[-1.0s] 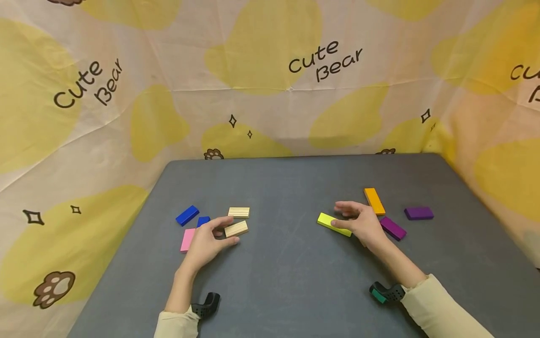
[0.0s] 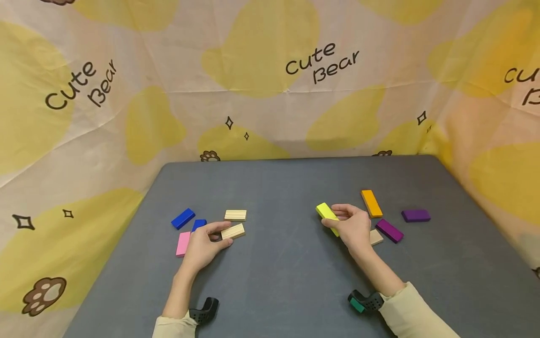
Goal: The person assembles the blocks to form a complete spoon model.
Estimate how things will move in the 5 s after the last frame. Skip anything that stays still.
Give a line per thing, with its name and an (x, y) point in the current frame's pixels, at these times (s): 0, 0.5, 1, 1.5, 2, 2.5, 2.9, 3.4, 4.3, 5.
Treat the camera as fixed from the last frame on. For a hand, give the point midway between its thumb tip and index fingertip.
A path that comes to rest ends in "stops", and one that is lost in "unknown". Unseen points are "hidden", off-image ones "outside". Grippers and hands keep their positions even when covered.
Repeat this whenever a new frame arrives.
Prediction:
yellow block: (329, 219) (310, 221) (310, 223) stops
left hand: (228, 234) (228, 233) (227, 233) (228, 234) (227, 234) (228, 234) (228, 234) (228, 234) (228, 235) (237, 227)
right hand: (324, 216) (307, 216) (304, 211) (305, 220) (303, 222) (305, 221) (314, 221) (308, 228) stops

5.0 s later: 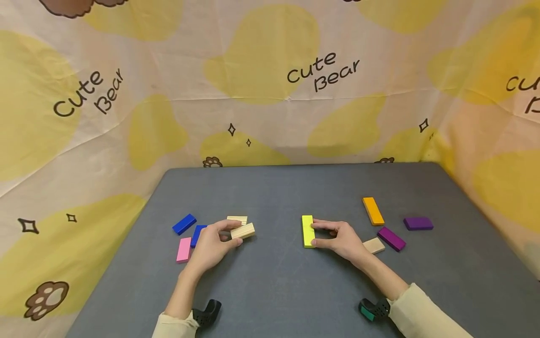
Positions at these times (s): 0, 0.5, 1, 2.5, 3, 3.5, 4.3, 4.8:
natural wood block: (242, 231) (282, 210) (300, 207) (306, 215) stops
left hand: (238, 233) (277, 211) (296, 207) (299, 216) (299, 215) (299, 216) (302, 228) (303, 228)

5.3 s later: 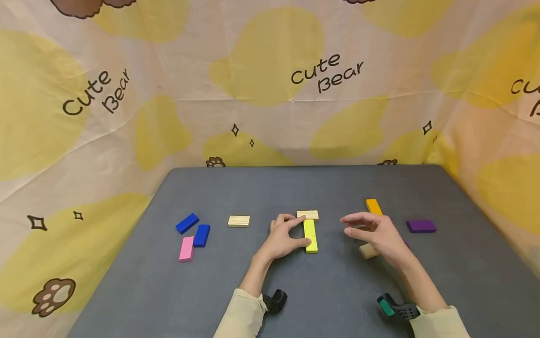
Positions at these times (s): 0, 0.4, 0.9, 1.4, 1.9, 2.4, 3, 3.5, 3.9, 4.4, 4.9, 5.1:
magenta-purple block: (394, 241) (394, 241) (394, 241) (392, 242) (395, 246) (394, 241) (341, 259) (320, 266) (316, 263) stops
right hand: (343, 227) (394, 236) (393, 242) (390, 244) (391, 247) (388, 242) (336, 258) (315, 268) (312, 265) (310, 266) (327, 250) (353, 244)

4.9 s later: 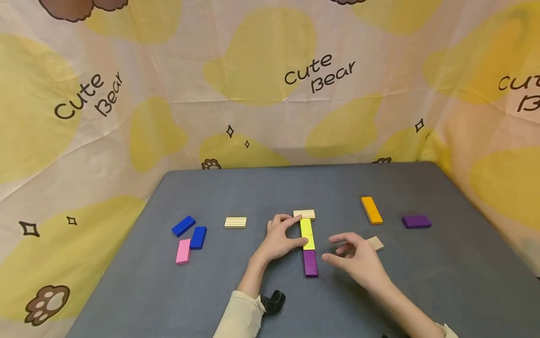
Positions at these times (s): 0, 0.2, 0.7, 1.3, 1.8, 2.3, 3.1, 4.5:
natural wood block: (375, 243) (375, 243) (369, 245) (370, 244) (370, 244) (369, 245) (328, 286) (314, 290)
right hand: (324, 249) (349, 241) (366, 246) (366, 246) (366, 247) (366, 246) (325, 287) (312, 299)

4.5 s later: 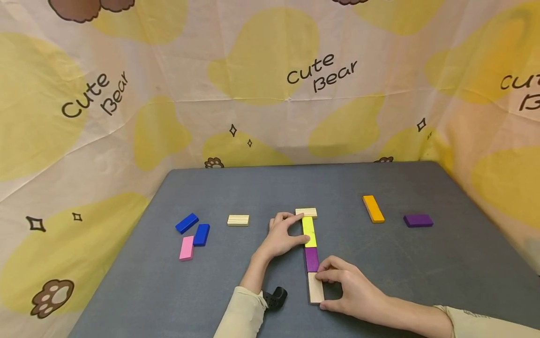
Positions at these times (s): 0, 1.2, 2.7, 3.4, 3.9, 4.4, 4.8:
right hand: (313, 296) (313, 295) (375, 209) (369, 213) stops

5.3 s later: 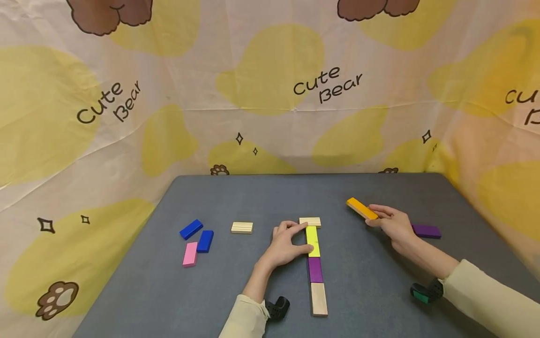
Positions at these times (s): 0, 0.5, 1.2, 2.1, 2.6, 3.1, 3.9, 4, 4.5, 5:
orange block: (362, 209) (314, 202) (308, 213) stops
right hand: (364, 213) (319, 205) (314, 211) (315, 211) unknown

